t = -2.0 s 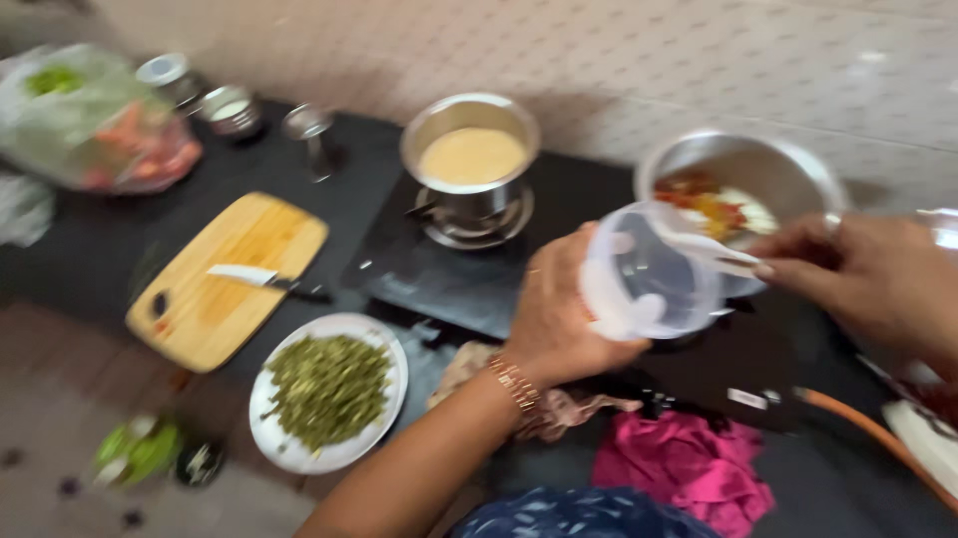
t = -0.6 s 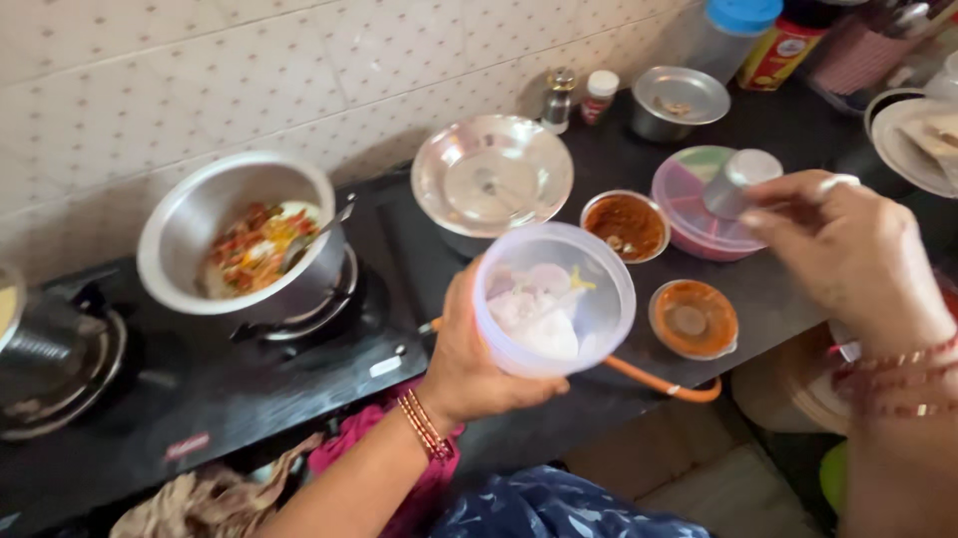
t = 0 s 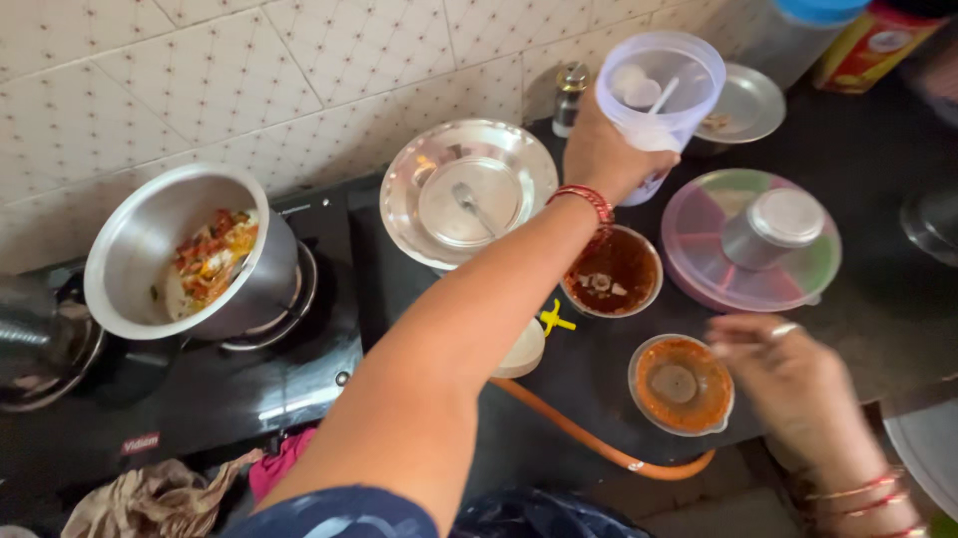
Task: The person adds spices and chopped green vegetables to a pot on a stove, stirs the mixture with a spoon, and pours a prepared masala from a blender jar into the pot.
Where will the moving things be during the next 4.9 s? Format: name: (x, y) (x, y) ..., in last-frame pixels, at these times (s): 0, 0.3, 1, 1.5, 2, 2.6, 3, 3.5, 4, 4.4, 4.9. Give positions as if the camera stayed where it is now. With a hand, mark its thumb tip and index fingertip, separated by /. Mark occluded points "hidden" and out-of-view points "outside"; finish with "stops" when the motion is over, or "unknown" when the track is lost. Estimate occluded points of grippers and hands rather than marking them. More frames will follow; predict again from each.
translucent plastic salt jar: (653, 108) (625, 149) (619, 157) (632, 161) (628, 181) hidden hidden hidden hidden hidden hidden
small white plastic scoop: (650, 93) (620, 141) (616, 150) hidden hidden hidden hidden hidden hidden hidden hidden
round cream jar lid: (519, 348) (561, 293) (668, 152) (643, 128) (625, 150) hidden hidden hidden hidden hidden hidden
long steel stirring spoon: (254, 252) (254, 252) (254, 252) (254, 252) (254, 252) (283, 253) (282, 235) (272, 225) (296, 221) (301, 225) (308, 260)
left hand: (674, 158)/(608, 79) (654, 191)/(590, 132) (657, 200)/(601, 139) (656, 185)/(614, 138) (659, 198)/(618, 155) (191, 450)/(182, 447) (144, 494)/(148, 490) (246, 448)/(263, 480) (265, 464)/(280, 473) (280, 452)/(301, 462) (127, 432)/(148, 433)
right hand: (710, 352)/(712, 334) (495, 390)/(516, 334) (655, 196)/(660, 133) (585, 156)/(621, 118) (618, 171)/(647, 125) (267, 276)/(232, 246) (209, 260)/(226, 254) (207, 252)/(224, 245) (217, 238)/(234, 232) (226, 238)/(243, 231) (231, 251)/(249, 243)

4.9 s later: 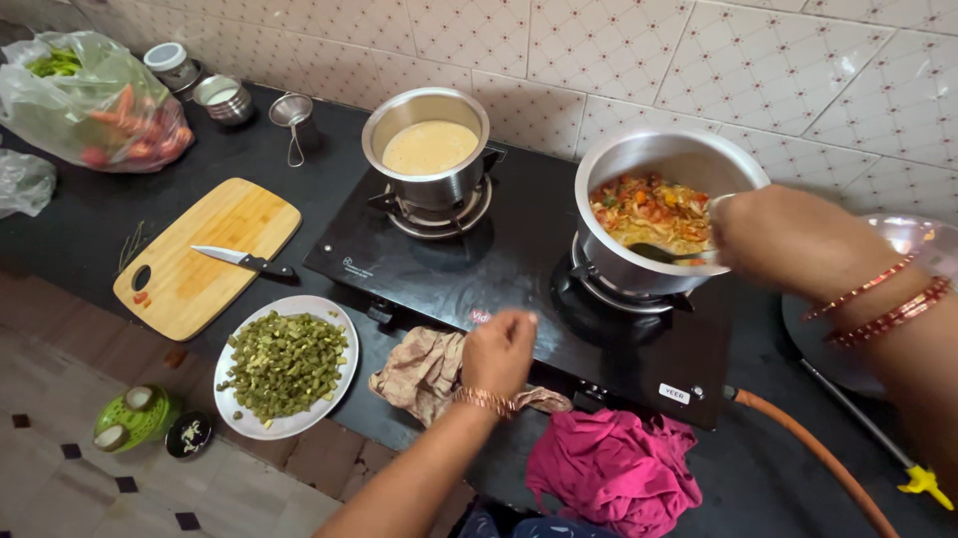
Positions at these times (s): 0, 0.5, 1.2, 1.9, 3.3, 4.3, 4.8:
long steel stirring spoon: (674, 254) (639, 201) (685, 258) (677, 248) (656, 206) (689, 252) (693, 220)
left hand: (533, 316)/(531, 323) (519, 281)/(516, 285) (524, 285)/(520, 286) (528, 287)/(523, 288) (529, 288)/(524, 290) stops
right hand: (732, 228)/(738, 228) (697, 197)/(698, 193) (748, 237)/(745, 235) (755, 238)/(754, 234) (713, 219)/(717, 216) (757, 229)/(754, 227) (762, 221)/(765, 216)

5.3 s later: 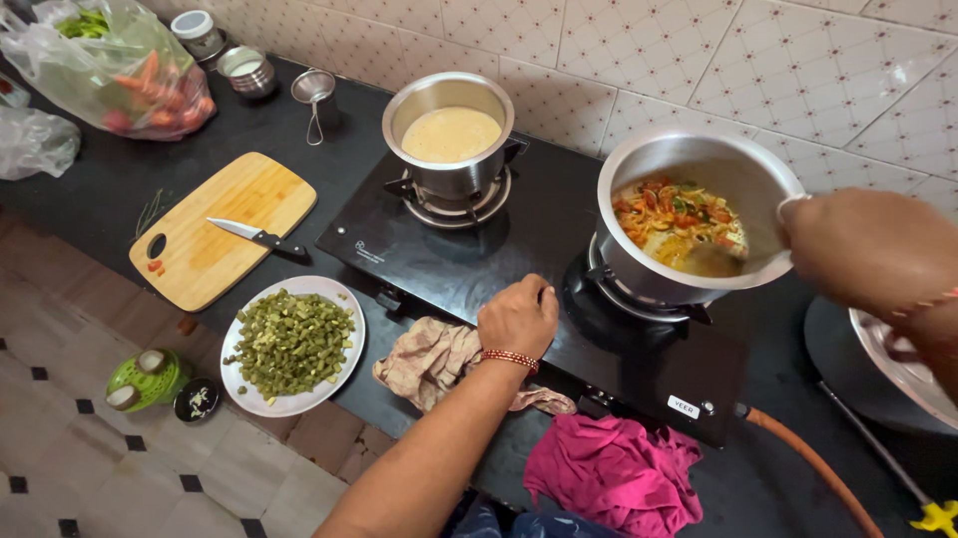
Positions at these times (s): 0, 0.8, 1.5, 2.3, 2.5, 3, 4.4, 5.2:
long steel stirring spoon: (726, 259) (677, 240) (719, 262) (721, 240) (730, 261) (742, 278) outside outside
round silver-white plate: (293, 345) (293, 345) (293, 345) (301, 348) (298, 370) (473, 262) (621, 170) (644, 198)
chopped green beans: (293, 344) (293, 344) (293, 344) (300, 345) (297, 364) (470, 256) (616, 148) (634, 185)
left hand: (551, 290)/(543, 290) (483, 318)/(481, 305) (388, 374)/(381, 363) (291, 406)/(294, 399) (270, 438)/(276, 429) (374, 309)/(393, 293) (557, 185)/(569, 188) (557, 199)/(570, 202)
right hand: (799, 243)/(800, 238) (757, 231)/(760, 226) (795, 229)/(788, 227) (791, 235)/(791, 230) (797, 251)/(796, 246) (810, 257)/(800, 245) (647, 199)/(671, 150) (640, 193)/(646, 108)

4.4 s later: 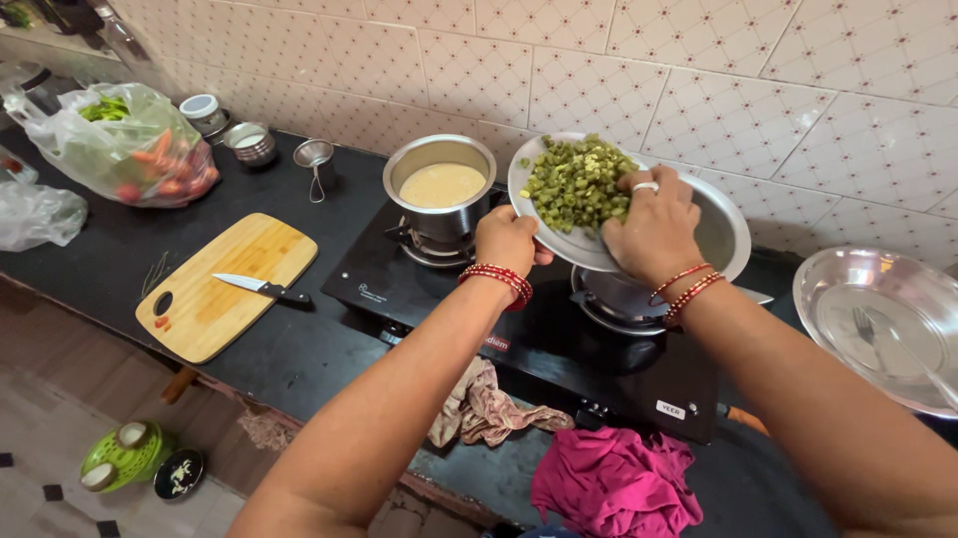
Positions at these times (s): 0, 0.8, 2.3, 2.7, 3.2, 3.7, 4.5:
round silver-white plate: (584, 202) (605, 224) (617, 214) (616, 193) (599, 194) (601, 197) (619, 158)
chopped green beans: (578, 184) (597, 213) (604, 218) (680, 210) hidden hidden (653, 255)
left hand: (531, 218)/(542, 220) (532, 229)/(544, 232) (559, 216)/(567, 216) (559, 202)/(566, 201) (543, 199)/(552, 200) (548, 202)/(554, 201) (570, 180)/(564, 181)
right hand: (608, 224)/(623, 184) (601, 218)/(598, 150) (569, 159)/(585, 126) (573, 187)/(577, 171) (640, 199)/(645, 185) (600, 175)/(602, 166) (662, 191)/(667, 187)

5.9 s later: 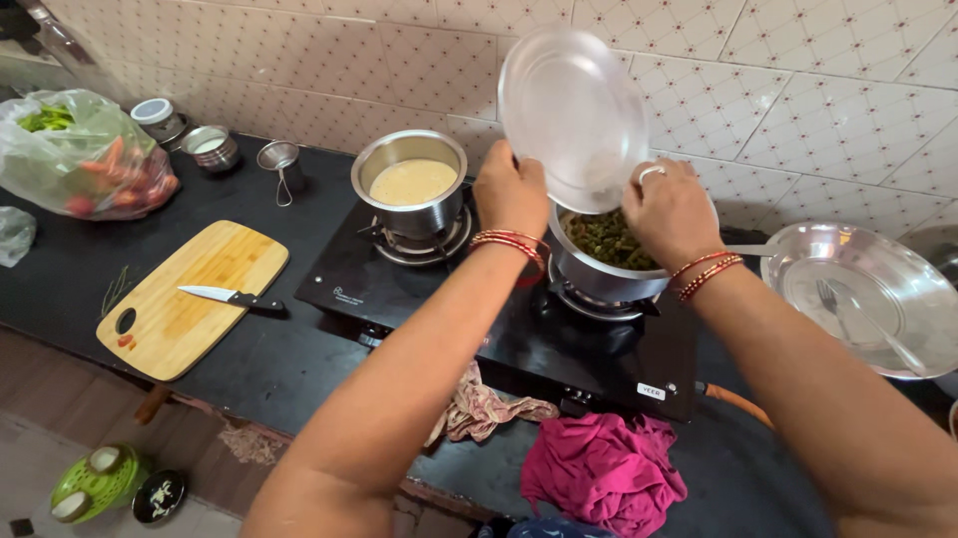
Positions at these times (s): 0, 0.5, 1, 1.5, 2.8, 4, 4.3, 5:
long steel stirring spoon: (741, 250) (741, 250) (741, 250) (741, 250) (741, 250) (741, 250) (741, 250) (642, 221)
round silver-white plate: (572, 120) (516, 162) (557, 131) (588, 129) hidden hidden hidden hidden
magenta cloth: (602, 471) (602, 471) (602, 471) (602, 471) (602, 471) (602, 471) (617, 477) (500, 351)
left hand: (528, 156)/(524, 153) (450, 197)/(458, 196) (460, 185)/(470, 190) (488, 175)/(498, 180) (687, 458)/(678, 464) (759, 474)/(745, 462) (645, 490)/(635, 442) (445, 286)/(435, 282)
right hand: (627, 188)/(636, 185) (638, 169)/(648, 176) (638, 208)/(647, 189) (644, 211)/(635, 182) outside outside outside (713, 198)/(695, 198)

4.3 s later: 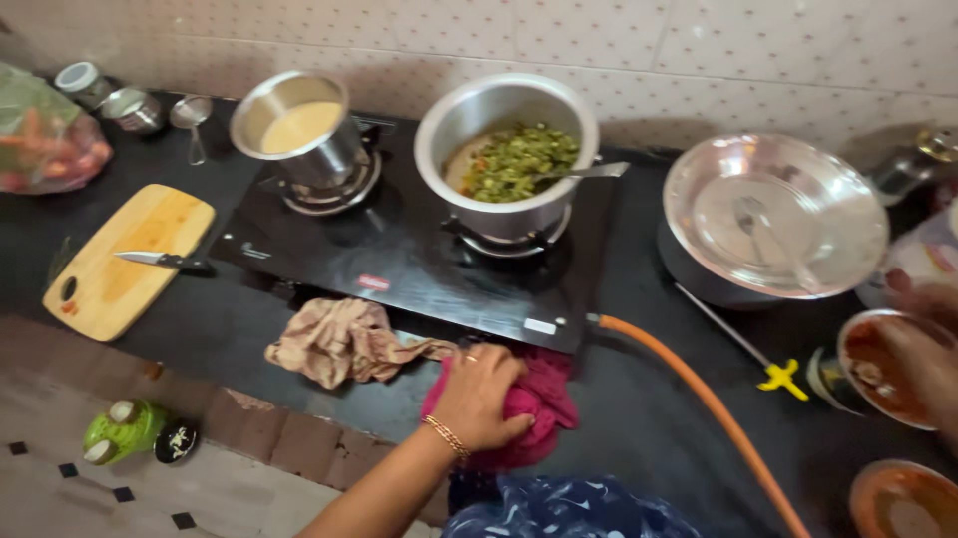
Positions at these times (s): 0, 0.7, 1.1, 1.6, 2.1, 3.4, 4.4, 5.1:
long steel stirring spoon: (576, 173) (516, 147) (522, 133) (494, 141) (517, 124) hidden (536, 193) (496, 159)
magenta cloth: (516, 407) (387, 297) (428, 243) (432, 255) (410, 246) (412, 258) (410, 256) (394, 257)
left hand: (528, 418)/(520, 374) (312, 239)/(302, 236) (413, 141)/(400, 134) (425, 170)/(412, 175) (412, 144)/(400, 151) (420, 151)/(419, 153) (416, 150)/(415, 151) (420, 157)/(409, 158)
right hand: (866, 302)/(874, 250) (556, 114)/(552, 115) (535, 116)/(543, 117) (522, 140)/(522, 132) (538, 97)/(535, 75) (506, 185)/(524, 187) (573, 170)/(588, 171) (528, 145)/(520, 139)

